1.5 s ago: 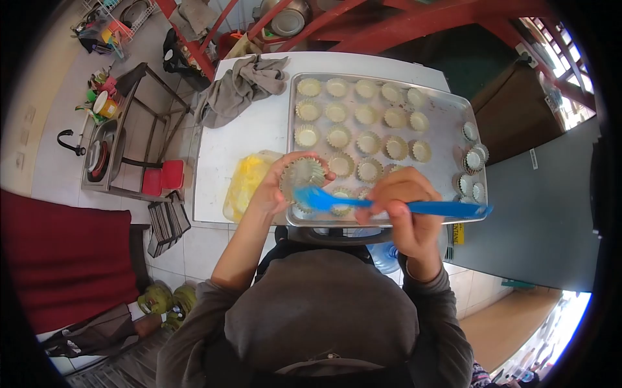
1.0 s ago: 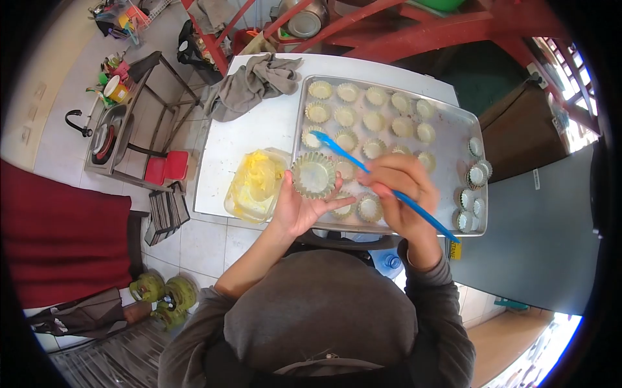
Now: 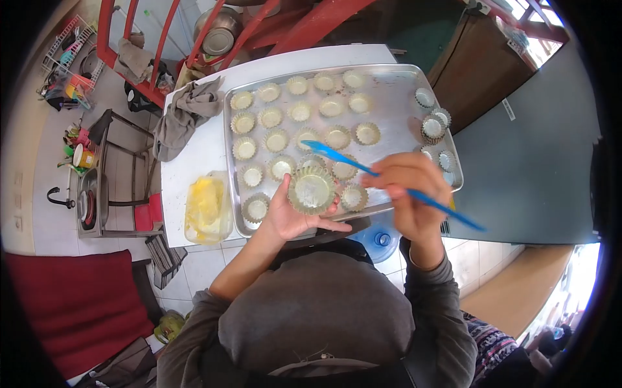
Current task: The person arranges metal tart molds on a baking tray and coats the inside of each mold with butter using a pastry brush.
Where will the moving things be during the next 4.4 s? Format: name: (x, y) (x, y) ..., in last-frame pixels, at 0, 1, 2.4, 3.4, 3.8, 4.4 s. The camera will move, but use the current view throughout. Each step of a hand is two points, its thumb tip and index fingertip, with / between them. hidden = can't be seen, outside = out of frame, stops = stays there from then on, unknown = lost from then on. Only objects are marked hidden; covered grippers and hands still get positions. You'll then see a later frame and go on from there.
blue pastry brush: (391, 183) (443, 221) (463, 229) (461, 231) (461, 233) (468, 251)
fluted metal tart mold: (312, 189) (361, 167) (384, 163) (375, 164) stops
left hand: (276, 168)/(332, 173) (364, 186)/(377, 148) (392, 175)/(399, 148) (373, 177)/(383, 154) (380, 177)/(392, 151) (432, 186)/(449, 168)
right hand: (374, 187)/(375, 178) (443, 216)/(436, 217) (472, 226)/(462, 226) (470, 228)/(460, 228) (470, 230)/(460, 231) (477, 250)/(468, 249)

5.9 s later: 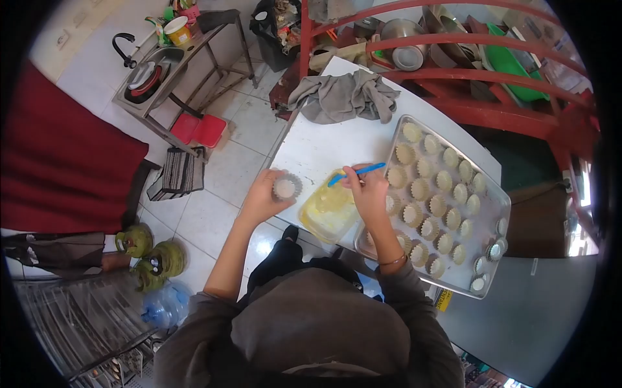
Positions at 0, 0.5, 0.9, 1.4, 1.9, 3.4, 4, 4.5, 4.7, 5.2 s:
blue pastry brush: (358, 173) (350, 173) (346, 181) (366, 169) (388, 160) (450, 290) (457, 291) (476, 286) (474, 295) (457, 293)
fluted metal tart mold: (285, 187) (282, 184) (280, 180) (285, 176) (278, 168) (406, 233) (425, 264) (430, 272) (427, 271) (416, 274)
left hand: (291, 202)/(285, 174) (289, 200)/(285, 173) (290, 197)/(286, 167) (292, 193)/(287, 164) (284, 188)/(280, 158) (381, 251)/(417, 217) (397, 278)/(429, 244) (402, 280)/(435, 253) (401, 282)/(433, 251) (391, 285)/(420, 253)
right hand: (348, 170)/(351, 173) (332, 172)/(340, 175) (337, 178)/(343, 179) (354, 166)/(358, 168) (404, 146)/(393, 157) (429, 287)/(435, 280) (450, 285)/(452, 282) (466, 289)/(465, 290) (459, 298)/(462, 294) (441, 300)/(445, 294)

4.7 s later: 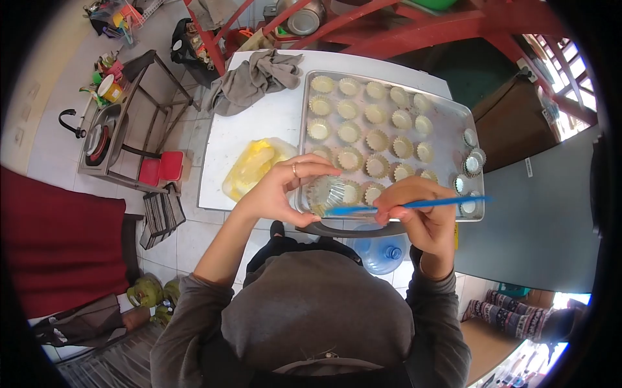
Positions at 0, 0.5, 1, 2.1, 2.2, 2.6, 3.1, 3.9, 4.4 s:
blue pastry brush: (406, 205) (380, 210) (358, 191) (354, 185) (378, 188) (376, 176) (385, 192) (376, 221) (376, 247)
fluted metal tart mold: (324, 195) (315, 201) (306, 201) (288, 190) (293, 196) (293, 191) (303, 179) (314, 185) (302, 198)
left hand: (317, 221)/(338, 175) (304, 227)/(328, 183) (282, 216)/(323, 184) (246, 187)/(307, 177) (266, 210)/(299, 171) (286, 221)/(303, 166) (298, 203)/(293, 154) (304, 204)/(307, 163) (293, 223)/(304, 177)
right hand: (384, 214)/(387, 208) (361, 224)/(360, 215) (339, 203)/(337, 204) (355, 190)/(352, 179) (392, 182)/(375, 178) (382, 177)/(362, 182) (368, 187)/(370, 184) (361, 214)/(365, 210) (361, 234)/(365, 231)

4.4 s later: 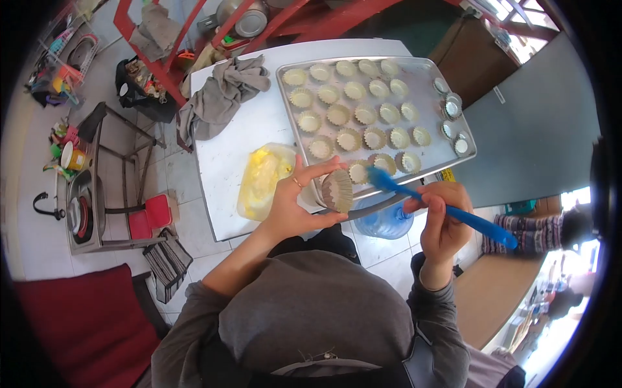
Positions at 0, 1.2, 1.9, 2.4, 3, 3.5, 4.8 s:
blue pastry brush: (439, 205) (479, 186) (506, 178) (500, 184) stops
fluted metal tart mold: (335, 190) (412, 177) (435, 162) (432, 157) stops
left hand: (342, 217)/(340, 169) (423, 176)/(429, 157) (455, 178)/(457, 144) (445, 166)/(450, 146) (425, 129)/(430, 113) (411, 119)/(415, 102) (428, 161)/(440, 150)
right hand: (422, 199)/(426, 195) (466, 183)/(472, 175) (501, 180)/(498, 182) (503, 181)/(496, 183) stops

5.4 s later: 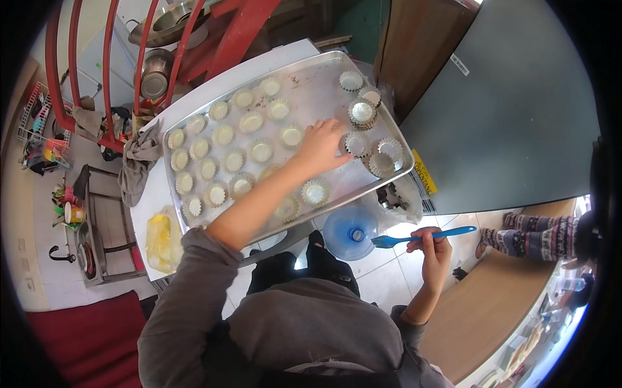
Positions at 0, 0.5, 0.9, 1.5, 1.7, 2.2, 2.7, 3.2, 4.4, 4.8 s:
blue pastry brush: (424, 237) (431, 241) (426, 231) (136, 215) (128, 217) (136, 227) (154, 200) (110, 252) (120, 278) (120, 276)
fluted metal tart mold: (356, 145) (363, 144) (320, 139) (136, 281) (136, 267) (139, 259) (137, 258) (117, 256) (130, 257) (132, 258)
left hand: (351, 163)/(345, 131) (366, 158)/(356, 139) (331, 155)/(317, 128) (144, 284)/(129, 274) (143, 272)/(130, 260) (147, 268)/(134, 254) (144, 263)/(131, 252) (126, 265)/(110, 246) (141, 266)/(120, 245) (143, 268)/(122, 248)
right hand: (428, 232)/(417, 234) (436, 237)/(426, 239) (435, 225)/(424, 227) (131, 213)/(138, 217) (126, 220)/(131, 222) (135, 229)/(136, 227) (149, 188)/(154, 195) (110, 255)/(111, 252) (119, 275)/(114, 272) (121, 279)/(115, 273)

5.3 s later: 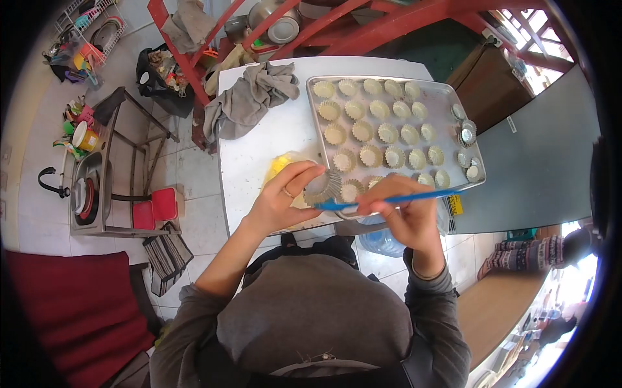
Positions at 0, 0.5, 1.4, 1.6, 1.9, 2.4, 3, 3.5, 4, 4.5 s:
blue pastry brush: (387, 200) (382, 214) (440, 191) (456, 183) (471, 175) (465, 181) (469, 164) (416, 143) (398, 146) (375, 158)
fluted metal tart mold: (322, 186) (320, 192) (366, 179) (386, 175) (402, 178) (407, 178) (402, 183) (363, 188) (322, 178) (292, 172)
left hand: (320, 207)/(322, 170) (326, 211)/(315, 169) (372, 196)/(363, 159) (394, 198)/(383, 156) (408, 203)/(400, 160) (409, 196)/(408, 162) (403, 199)/(408, 166) (349, 199)/(349, 164) (293, 178)/(322, 156) (258, 174)/(298, 153)
right hand: (364, 206)/(363, 197) (363, 206)/(366, 198) (424, 190)/(427, 183) (439, 181)/(444, 175) (458, 177)/(463, 168) (455, 186)/(456, 179) (455, 176)/(454, 170) (412, 140)/(402, 148) (389, 143)/(381, 142) (356, 157)/(353, 151)

